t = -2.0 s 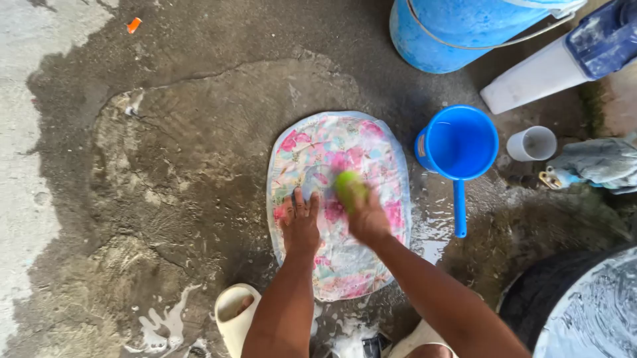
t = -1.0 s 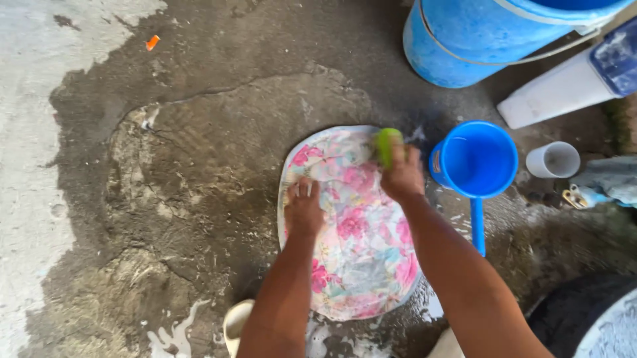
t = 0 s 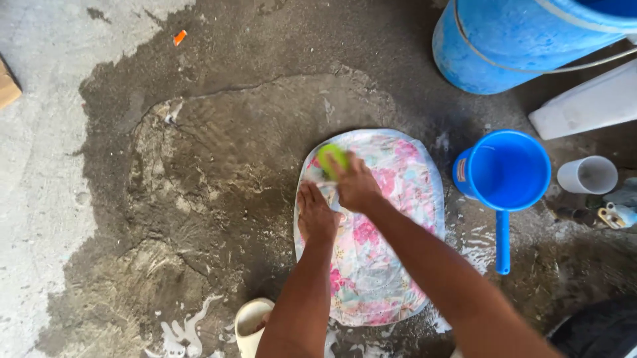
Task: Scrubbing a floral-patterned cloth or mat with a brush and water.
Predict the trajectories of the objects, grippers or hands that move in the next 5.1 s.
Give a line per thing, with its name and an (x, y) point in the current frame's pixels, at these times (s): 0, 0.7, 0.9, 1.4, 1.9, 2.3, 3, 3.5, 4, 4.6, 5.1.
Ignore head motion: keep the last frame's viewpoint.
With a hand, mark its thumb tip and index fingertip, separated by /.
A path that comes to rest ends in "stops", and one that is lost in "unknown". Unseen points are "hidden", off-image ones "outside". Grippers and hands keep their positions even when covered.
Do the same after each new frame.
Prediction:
green scrub brush: (332, 161) (375, 169) (373, 184) (397, 186) (399, 197) (385, 240) (403, 207) (394, 189) (403, 171) (323, 215) (316, 212)
left hand: (342, 214)/(308, 181) (339, 219)/(311, 187) (341, 223)/(311, 187) (331, 226)/(316, 202) (318, 246)/(323, 217) (318, 244)/(322, 215) (318, 242)/(319, 215) (316, 247)/(320, 215) (325, 252)/(313, 217) (320, 257)/(312, 220) (318, 254)/(314, 220)
right hand: (345, 178)/(338, 145) (371, 191)/(378, 165) (385, 202)/(376, 183) (398, 205)/(399, 184) (407, 213)/(400, 198) (403, 252)/(381, 239) (407, 229)/(409, 203) (394, 211)/(399, 188) (392, 187)/(403, 165) (342, 235)/(318, 212) (345, 203)/(327, 179)

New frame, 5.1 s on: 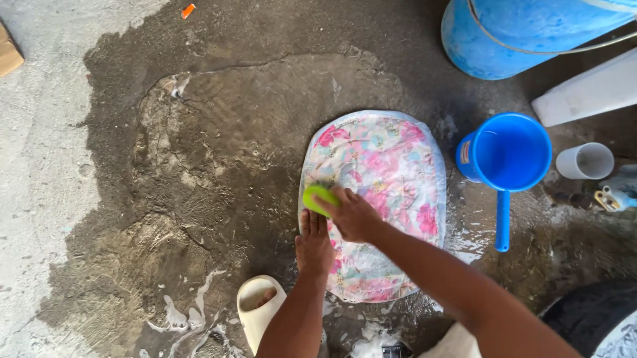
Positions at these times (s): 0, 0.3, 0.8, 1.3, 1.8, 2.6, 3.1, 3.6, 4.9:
green scrub brush: (320, 200) (335, 151) (358, 210) (385, 220) (394, 249) (446, 227) (403, 220) (375, 195) (392, 182)
oval floral mat: (372, 206) (372, 206) (372, 206) (372, 206) (372, 206) (372, 206) (372, 206) (372, 206) (410, 221)
left hand: (321, 242)/(318, 208) (324, 242)/(319, 208) (325, 239)/(318, 212) (322, 236)/(313, 211) (323, 237)/(314, 212) (323, 238)/(315, 210) (329, 243)/(318, 208) (319, 243)/(318, 211) (421, 261)/(421, 252)
right hand: (350, 191)/(333, 167) (341, 177)/(339, 149) (368, 228)/(365, 206) (394, 243)/(397, 223) (398, 266)/(396, 245) (432, 253)/(430, 228) (399, 243)/(402, 221) (375, 221)/(377, 195) (390, 203)/(411, 186)

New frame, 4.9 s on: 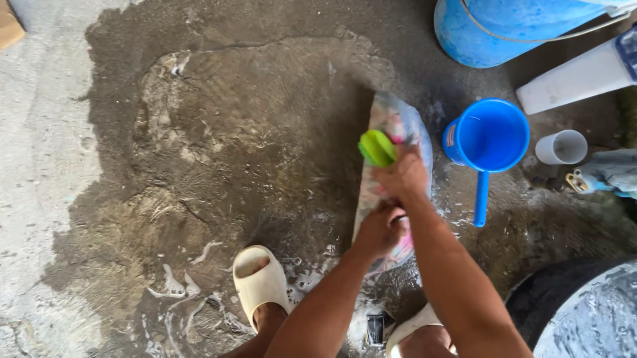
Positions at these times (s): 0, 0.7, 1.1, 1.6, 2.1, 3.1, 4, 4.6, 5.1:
green scrub brush: (377, 149) (403, 158) (389, 120) (398, 131) (358, 125) (383, 98) (349, 143) (365, 123) (377, 140)
oval floral mat: (392, 184) (385, 178) (342, 166) (340, 157) (340, 157) (340, 157) (338, 166) (369, 157) (384, 172)
left hand: (402, 223)/(403, 215) (355, 198)/(352, 195) (320, 209)/(309, 183) (324, 217)/(299, 180) (324, 214)/(307, 169) (321, 217)/(307, 176) (283, 199)/(275, 192) (347, 220)/(343, 188) (371, 238)/(374, 220)
right hand: (375, 169)/(396, 153) (399, 177)/(417, 163) (385, 142)/(403, 107) (396, 150)/(414, 122) (365, 143)/(371, 113) (381, 113)/(387, 101) (349, 162)/(349, 133) (350, 137)/(375, 130) (367, 165)/(394, 142)

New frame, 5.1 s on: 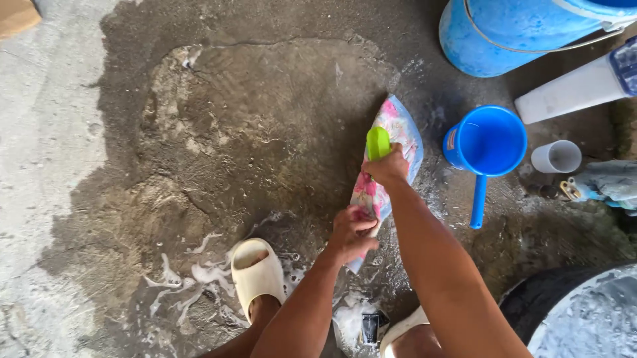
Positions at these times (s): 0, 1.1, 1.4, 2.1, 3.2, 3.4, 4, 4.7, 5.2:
green scrub brush: (378, 144) (414, 161) (388, 183) (346, 205) (465, 112) (381, 155) (390, 169) (338, 232) (381, 195)
oval floral mat: (385, 176) (380, 195) (374, 200) (360, 198) (423, 191) (379, 186) (385, 185) stops
left hand: (368, 242)/(372, 223) (345, 219)/(333, 194) (336, 237)/(318, 207) (317, 208)/(292, 180) (377, 202)/(382, 169) (335, 200)/(315, 177) (340, 255)/(333, 230) (338, 285)/(329, 249) (320, 251)/(319, 224)
right hand: (367, 169)/(394, 148) (398, 184)/(426, 159) (385, 200)/(379, 182) (340, 216)/(356, 190) (441, 138)/(457, 125) (376, 171)/(403, 147) (379, 185)/(392, 165) (346, 249)/(330, 222) (365, 221)/(372, 208)

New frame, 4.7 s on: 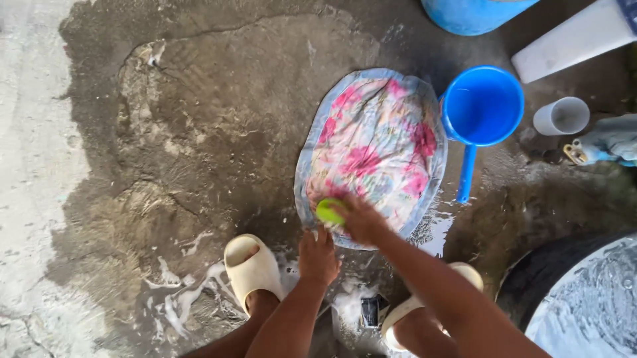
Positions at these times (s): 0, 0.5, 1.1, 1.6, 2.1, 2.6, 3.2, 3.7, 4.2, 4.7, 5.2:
green scrub brush: (333, 211) (375, 170) (352, 182) (352, 182) (352, 182) (346, 192) (359, 151) (410, 114) (416, 98) (332, 119) (332, 147)
blue water dipper: (482, 106) (482, 106) (482, 106) (478, 100) (446, 107) (324, 105) (286, 74) stops
left hand: (338, 262)/(326, 228) (318, 232)/(315, 204) (395, 161)/(391, 145) (413, 137)/(412, 133) (383, 112)/(395, 119) (326, 138)/(329, 146) (309, 143)/(318, 147) (328, 196)/(323, 171) (329, 201)/(325, 176) (329, 206)/(325, 179) (329, 207)/(327, 178)
right hand: (345, 227)/(327, 202) (363, 198)/(369, 184) (407, 158)/(427, 136) (464, 154)/(458, 168) (418, 173)/(430, 164) (344, 213)/(355, 184) (359, 173)/(351, 153) (405, 134)/(423, 115) (401, 109)/(424, 99) (338, 136)/(326, 117) (348, 160)/(342, 128)

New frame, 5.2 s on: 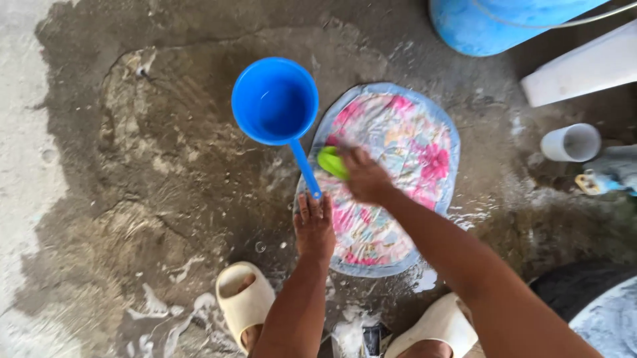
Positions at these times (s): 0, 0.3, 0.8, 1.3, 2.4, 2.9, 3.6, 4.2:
green scrub brush: (334, 163) (365, 151) (377, 172) (357, 197) (400, 95) (364, 169) (422, 173) (378, 237)
left hand: (329, 223)/(327, 193) (329, 209)/(325, 187) (330, 207)/(326, 182) (330, 210)/(326, 186) (340, 197)/(346, 154) (347, 203)/(342, 158) (343, 230)/(332, 194) (329, 222)/(326, 198)
right hand: (351, 175)/(345, 142) (372, 169)/(381, 149) (379, 187)/(387, 167) (365, 193)/(366, 171) (400, 113)/(412, 82) (371, 183)/(351, 164) (422, 188)/(437, 171) (384, 252)/(370, 230)

